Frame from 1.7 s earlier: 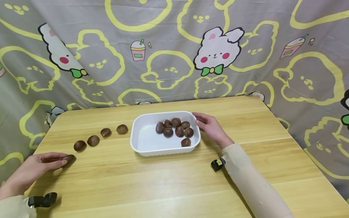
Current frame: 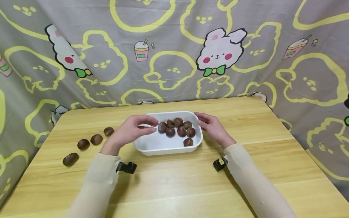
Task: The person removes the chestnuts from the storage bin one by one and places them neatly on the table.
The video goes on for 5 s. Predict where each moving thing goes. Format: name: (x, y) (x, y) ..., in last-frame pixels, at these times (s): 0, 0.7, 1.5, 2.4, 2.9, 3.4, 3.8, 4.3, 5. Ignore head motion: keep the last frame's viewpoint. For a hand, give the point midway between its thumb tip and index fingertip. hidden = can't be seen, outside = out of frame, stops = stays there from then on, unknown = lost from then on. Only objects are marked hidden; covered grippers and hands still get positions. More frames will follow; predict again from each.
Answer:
reddish-brown chestnut: (188, 142) (188, 142) (190, 142) (189, 142) (180, 134) (167, 131) (152, 128) (129, 124) (122, 137)
left hand: (157, 127) (186, 137) (191, 143) (191, 143) (183, 136) (169, 132) (153, 127) (130, 122) (123, 136)

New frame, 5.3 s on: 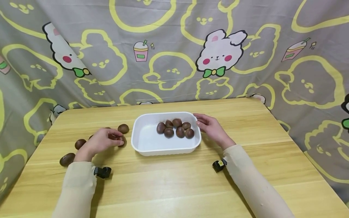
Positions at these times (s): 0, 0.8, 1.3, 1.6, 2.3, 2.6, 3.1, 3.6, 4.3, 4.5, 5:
dark brown chestnut: (169, 133) (169, 133) (169, 133) (169, 133) (169, 133) (170, 133) (169, 134) (169, 136) (167, 136) (164, 134) (147, 125)
left hand: (122, 140) (123, 137) (123, 123) (139, 120) (172, 133) (173, 134) (171, 135) (171, 137) (170, 138) (167, 136) (148, 126)

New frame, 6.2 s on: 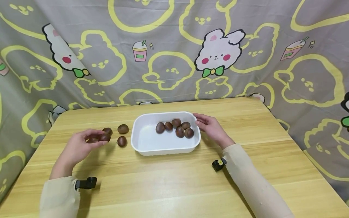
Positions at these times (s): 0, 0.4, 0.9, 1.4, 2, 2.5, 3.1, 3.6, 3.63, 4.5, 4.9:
dark brown chestnut: (105, 138) (106, 148) stops
left hand: (105, 138) (108, 148) (108, 149) (109, 141) (140, 121) (174, 130) (182, 134) (182, 135) (182, 136) (180, 140) (177, 135)

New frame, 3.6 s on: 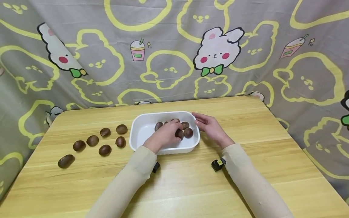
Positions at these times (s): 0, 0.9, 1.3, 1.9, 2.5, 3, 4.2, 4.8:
round brown chestnut: (179, 134) (178, 139) (173, 132) (149, 128) (119, 129) (100, 138) (92, 159) (92, 158)
left hand: (181, 136) (179, 140) (176, 135) (152, 129) (119, 129) (100, 139) (93, 159) (93, 158)

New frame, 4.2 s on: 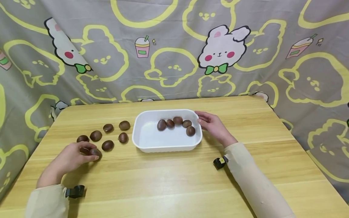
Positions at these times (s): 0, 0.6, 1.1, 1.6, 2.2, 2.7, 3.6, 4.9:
round brown chestnut: (191, 131) (191, 131) (191, 131) (191, 131) (191, 131) (191, 131) (191, 132) (181, 127)
left hand: (96, 154) (96, 153) (93, 142) (110, 123) (153, 118) (184, 127) (192, 135) (183, 130)

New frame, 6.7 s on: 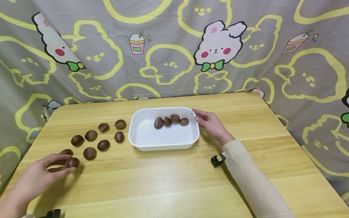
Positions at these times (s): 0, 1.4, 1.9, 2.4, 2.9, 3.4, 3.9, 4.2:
grayish-brown chestnut: (159, 123) (159, 123) (159, 123) (159, 123) (159, 124) (157, 125) (152, 124) (144, 122)
left hand: (72, 163) (90, 142) (144, 124) (160, 121) (161, 125) (159, 127) (154, 124) (145, 123)

